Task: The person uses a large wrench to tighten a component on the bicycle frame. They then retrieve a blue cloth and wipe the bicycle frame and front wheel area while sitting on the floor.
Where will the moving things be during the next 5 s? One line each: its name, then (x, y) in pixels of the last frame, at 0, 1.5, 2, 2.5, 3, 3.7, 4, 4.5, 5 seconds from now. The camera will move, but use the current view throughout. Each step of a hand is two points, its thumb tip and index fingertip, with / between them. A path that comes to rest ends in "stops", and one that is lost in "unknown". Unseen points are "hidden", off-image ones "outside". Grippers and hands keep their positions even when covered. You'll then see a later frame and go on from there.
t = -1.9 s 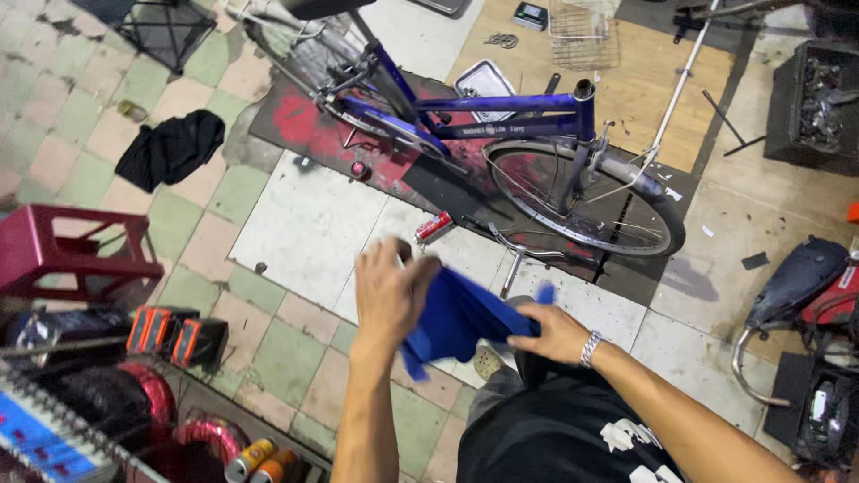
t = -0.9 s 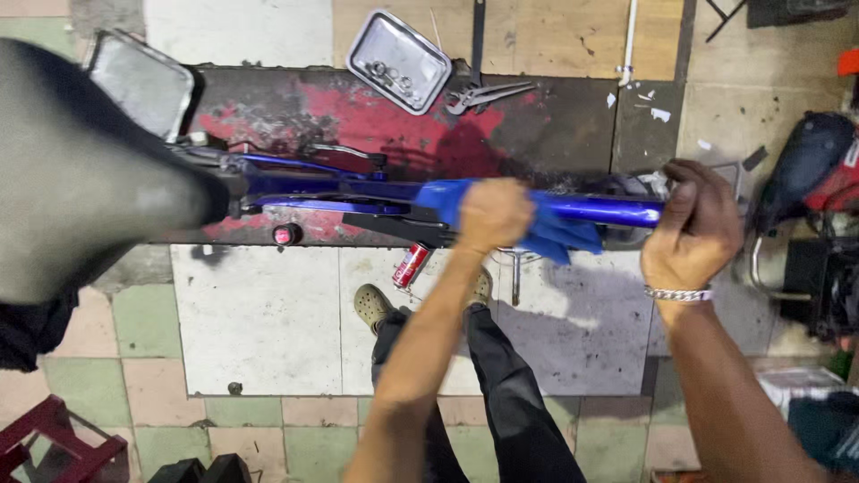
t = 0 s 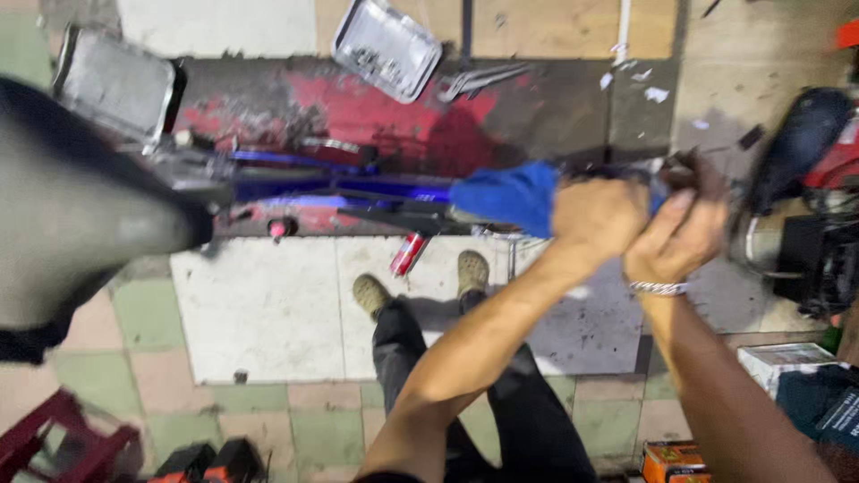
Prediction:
blue cloth: (517, 197) (418, 195) (507, 229) (474, 211) (424, 156) (500, 224) (544, 223) (445, 251) (396, 205)
blue bicycle: (403, 192) (395, 218) (394, 217) (397, 197) (388, 182) (376, 206) (379, 207) (337, 202) (297, 64)
left hand: (635, 189)/(616, 207) (449, 188)/(421, 181) (582, 254)/(560, 226) (481, 215)/(459, 189) (413, 137)/(394, 135) (558, 213)/(538, 187) (531, 202)/(525, 187) (512, 244)/(492, 229) (403, 192)/(395, 184)
right hand: (679, 193)/(695, 162) (684, 255)/(693, 221) (683, 245)/(690, 211) (735, 248)/(712, 225) (702, 245)/(682, 222) (704, 235)/(680, 218) (724, 224)/(695, 203) (773, 180)/(770, 136) outside

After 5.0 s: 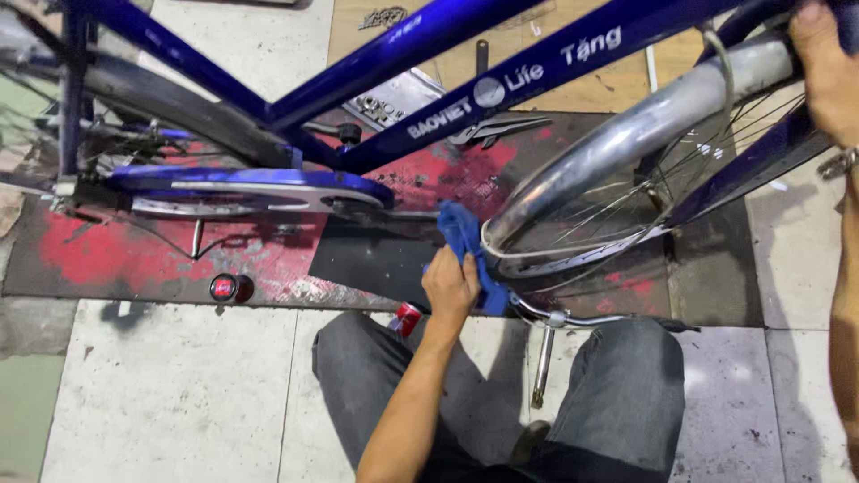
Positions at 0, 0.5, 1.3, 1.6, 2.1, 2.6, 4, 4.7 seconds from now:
blue cloth: (470, 252) (430, 262) stops
blue bicycle: (416, 131) (396, 92) (385, 74) (388, 73) (398, 83) (384, 79) (355, 22) (331, 17)
left hand: (472, 260)/(464, 257) (512, 200)/(480, 168) (545, 171)/(514, 157) (547, 174)/(518, 164) (550, 188)/(522, 170) (553, 184)/(520, 165) (539, 133)/(508, 84) (530, 133)/(500, 92)
right hand: (813, 12)/(789, 21) outside (511, 155)/(537, 141) (518, 153)/(548, 146) (545, 198)/(539, 147) (573, 169)/(552, 142) (590, 219)/(599, 195) (531, 235)/(535, 213)

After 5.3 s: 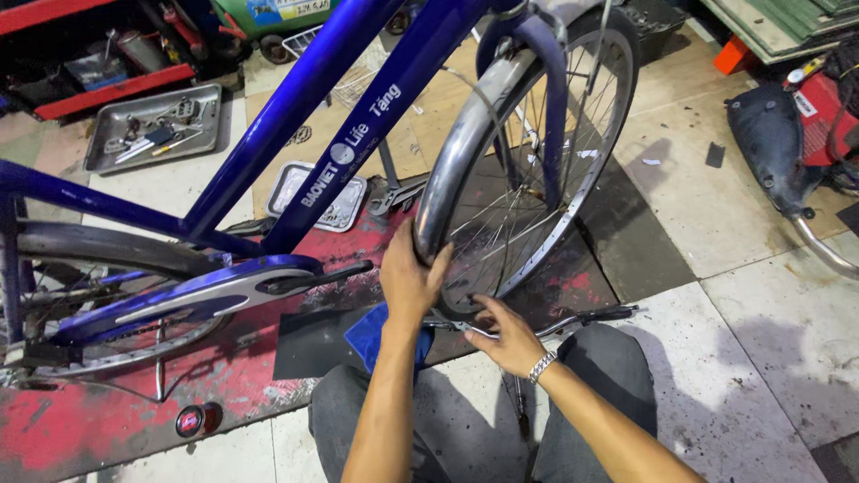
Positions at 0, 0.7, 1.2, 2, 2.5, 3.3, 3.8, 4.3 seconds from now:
blue cloth: (376, 337) (394, 327) (483, 321) (525, 153) (509, 82) (430, 90) (435, 90) (447, 267)
blue bicycle: (311, 201) (320, 181) (320, 181) (284, 181) (287, 194) (280, 196) (277, 201) hidden
left hand: (447, 247)/(411, 220) (400, 356)/(386, 349) (494, 345)/(475, 324) outside outside outside/(365, 2) outside/(360, 1) unknown
right hand: (468, 336)/(477, 294) (465, 370)/(471, 332) (502, 327)/(490, 323) (531, 164)/(542, 139) (506, 125)/(546, 75) (452, 122)/(470, 62) (443, 127)/(462, 85) (460, 301)/(457, 261)

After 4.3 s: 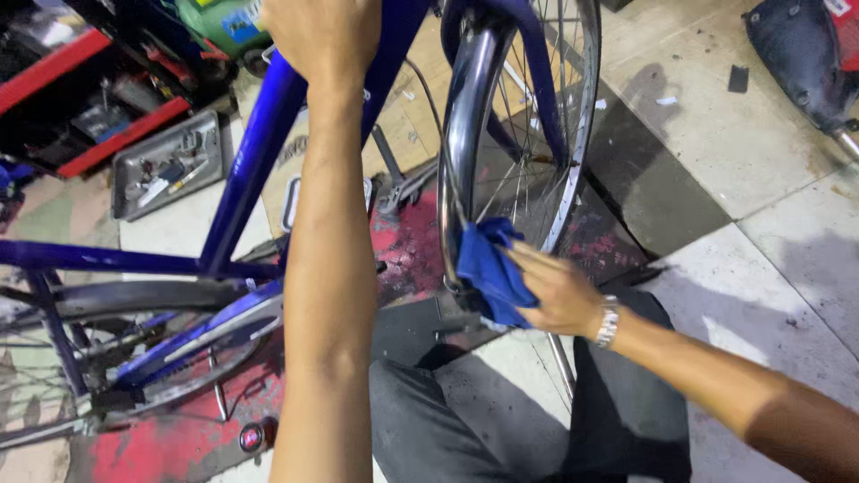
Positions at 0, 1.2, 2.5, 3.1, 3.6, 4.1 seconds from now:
blue cloth: (491, 271) (561, 92) (575, 179) (678, 108) (644, 152) (592, 101)
blue bicycle: hidden (323, 287) (381, 225) (370, 226) (373, 222) (379, 242)
right hand: (506, 294)/(494, 255) (555, 138)/(537, 115) (633, 193)/(610, 189) (650, 70)/(652, 82) (693, 110)/(658, 122) (667, 92)/(628, 97)

